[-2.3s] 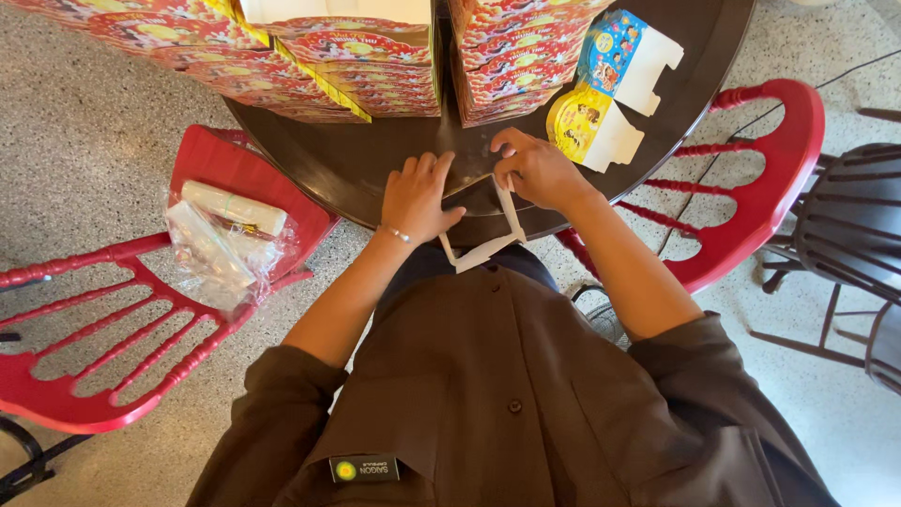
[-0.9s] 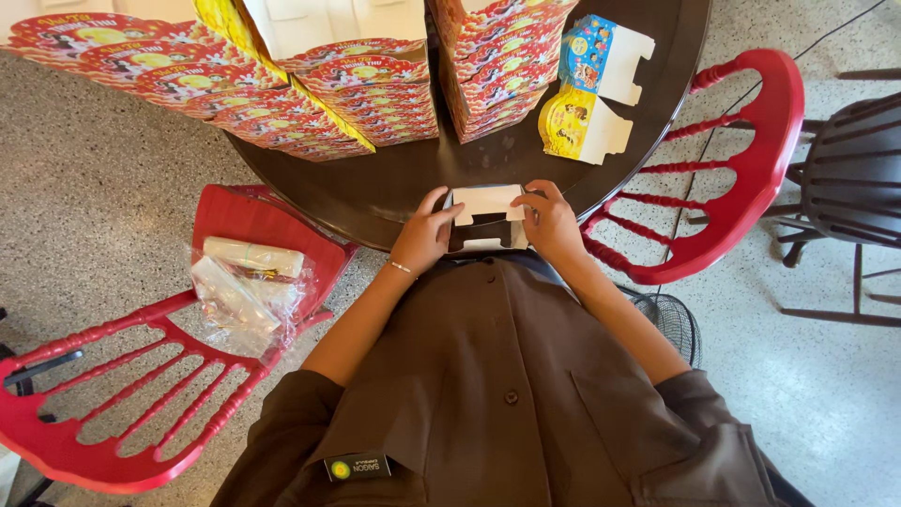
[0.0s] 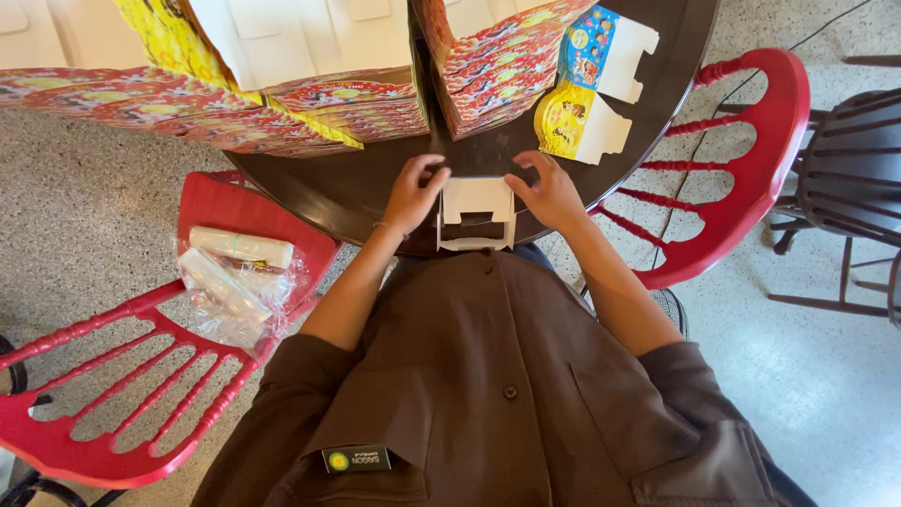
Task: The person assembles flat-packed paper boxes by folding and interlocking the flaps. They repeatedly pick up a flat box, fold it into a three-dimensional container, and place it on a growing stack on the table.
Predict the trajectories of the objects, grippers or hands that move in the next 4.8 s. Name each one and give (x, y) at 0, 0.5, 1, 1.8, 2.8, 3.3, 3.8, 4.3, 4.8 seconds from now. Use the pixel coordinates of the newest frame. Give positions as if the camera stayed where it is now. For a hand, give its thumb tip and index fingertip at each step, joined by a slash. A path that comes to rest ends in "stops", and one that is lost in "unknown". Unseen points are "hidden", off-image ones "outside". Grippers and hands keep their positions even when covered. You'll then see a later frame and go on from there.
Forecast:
colorful printed paper box with white flaps: (476, 213) (489, 204) (490, 198) (482, 212) (481, 209) (482, 200) (489, 203) (473, 209) (475, 220)
left hand: (446, 179)/(438, 162) (482, 243)/(454, 187) (466, 202)/(464, 170) (460, 209)/(443, 178) (469, 213)/(434, 177) (473, 214)/(440, 161) (487, 205)/(489, 159) (453, 201)/(422, 164) (458, 225)/(436, 189)
right hand: (507, 186)/(517, 167) (516, 214)/(522, 221) (507, 208)/(521, 222) (508, 211)/(521, 222) (515, 204)/(525, 216) (511, 207)/(526, 217) (508, 208)/(527, 221) (514, 210)/(525, 205) (506, 229)/(500, 229)

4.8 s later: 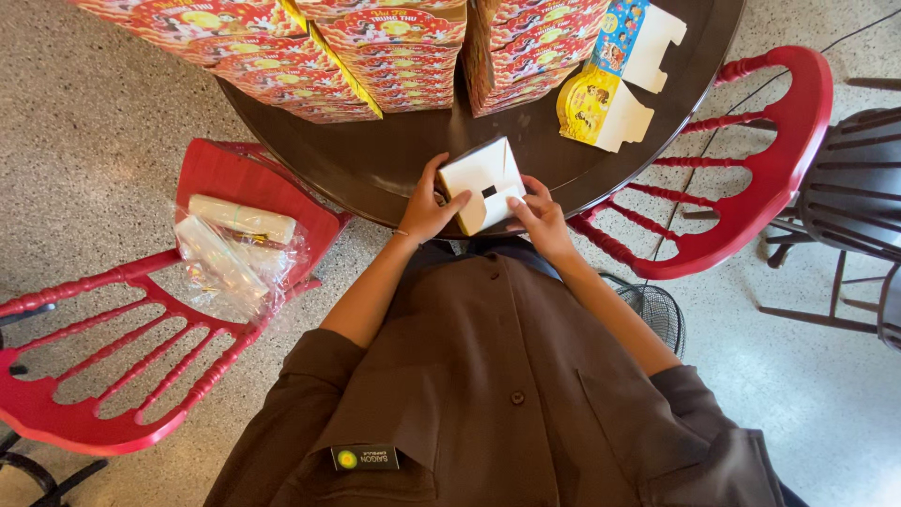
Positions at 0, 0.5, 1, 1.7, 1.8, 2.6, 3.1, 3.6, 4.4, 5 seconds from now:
colorful printed paper box with white flaps: (481, 187) (489, 198) (495, 190) (493, 204) (492, 205) (491, 215) (491, 217) (494, 221) (491, 217) (476, 205)
left hand: (463, 192)/(443, 155) (476, 196)/(472, 166) (472, 198)/(473, 173) (468, 207)/(471, 180) (467, 208)/(471, 180) (464, 216)/(475, 194) (467, 222)/(475, 193) (468, 223)/(479, 203) (466, 223)/(478, 202) (452, 196)/(436, 169)
right hand: (512, 197)/(505, 199) (507, 197)/(517, 191) (510, 177)/(522, 153) (512, 199)/(522, 159) (508, 199)/(521, 160) (504, 200)/(515, 160) (498, 222)/(526, 158) (507, 203)/(530, 160) (506, 221)/(518, 178) (492, 191)/(507, 152)

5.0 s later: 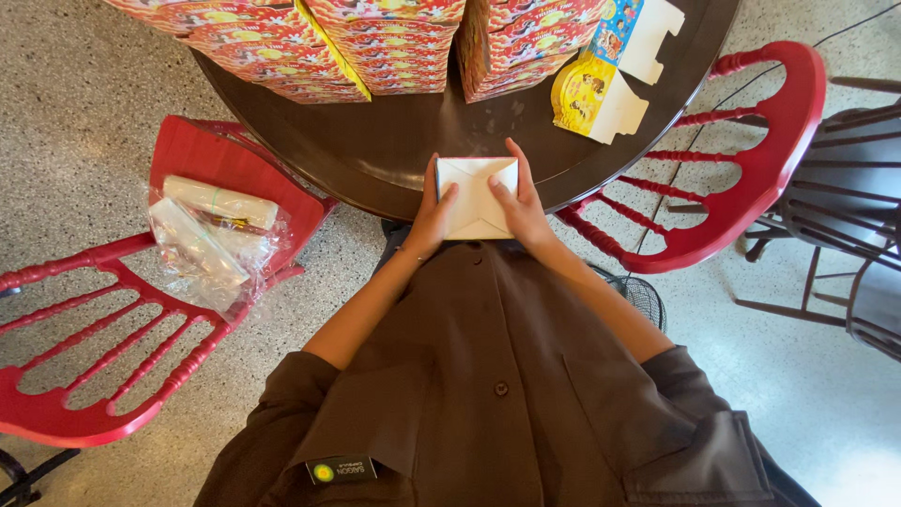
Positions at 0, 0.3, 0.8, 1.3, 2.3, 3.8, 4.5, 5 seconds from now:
colorful printed paper box with white flaps: (477, 199) (475, 194) (458, 187) (450, 178) (467, 224) (486, 223) (489, 186) (465, 191)
left hand: (453, 189)/(436, 160) (447, 178)/(428, 151) (418, 168)/(438, 164) (390, 178)/(385, 151) (465, 225)/(451, 169) (427, 186)/(469, 178) (444, 194)/(469, 183) (423, 183)/(413, 180)
right hand: (495, 185)/(510, 144) (492, 190)/(511, 136) (472, 183)/(491, 131) (449, 198)/(436, 187) (495, 227)/(510, 191) (561, 197)/(551, 156) (472, 243)/(465, 205) (511, 200)/(542, 158)

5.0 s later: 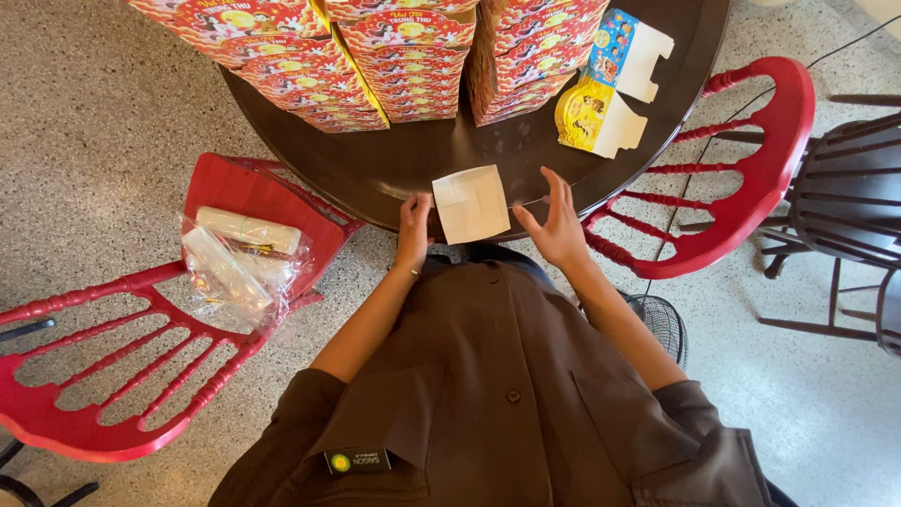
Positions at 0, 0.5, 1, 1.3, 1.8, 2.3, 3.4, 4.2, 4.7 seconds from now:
colorful printed paper box with white flaps: (470, 204) (474, 206) (528, 122) outside outside outside outside outside outside
left hand: (430, 197)/(421, 194) (458, 207)/(438, 173) (495, 158)/(438, 87) outside outside outside outside outside outside
right hand: (514, 209)/(543, 169) (503, 209)/(507, 181) (583, 170)/(640, 85) (684, 17)/outside outside outside outside outside outside

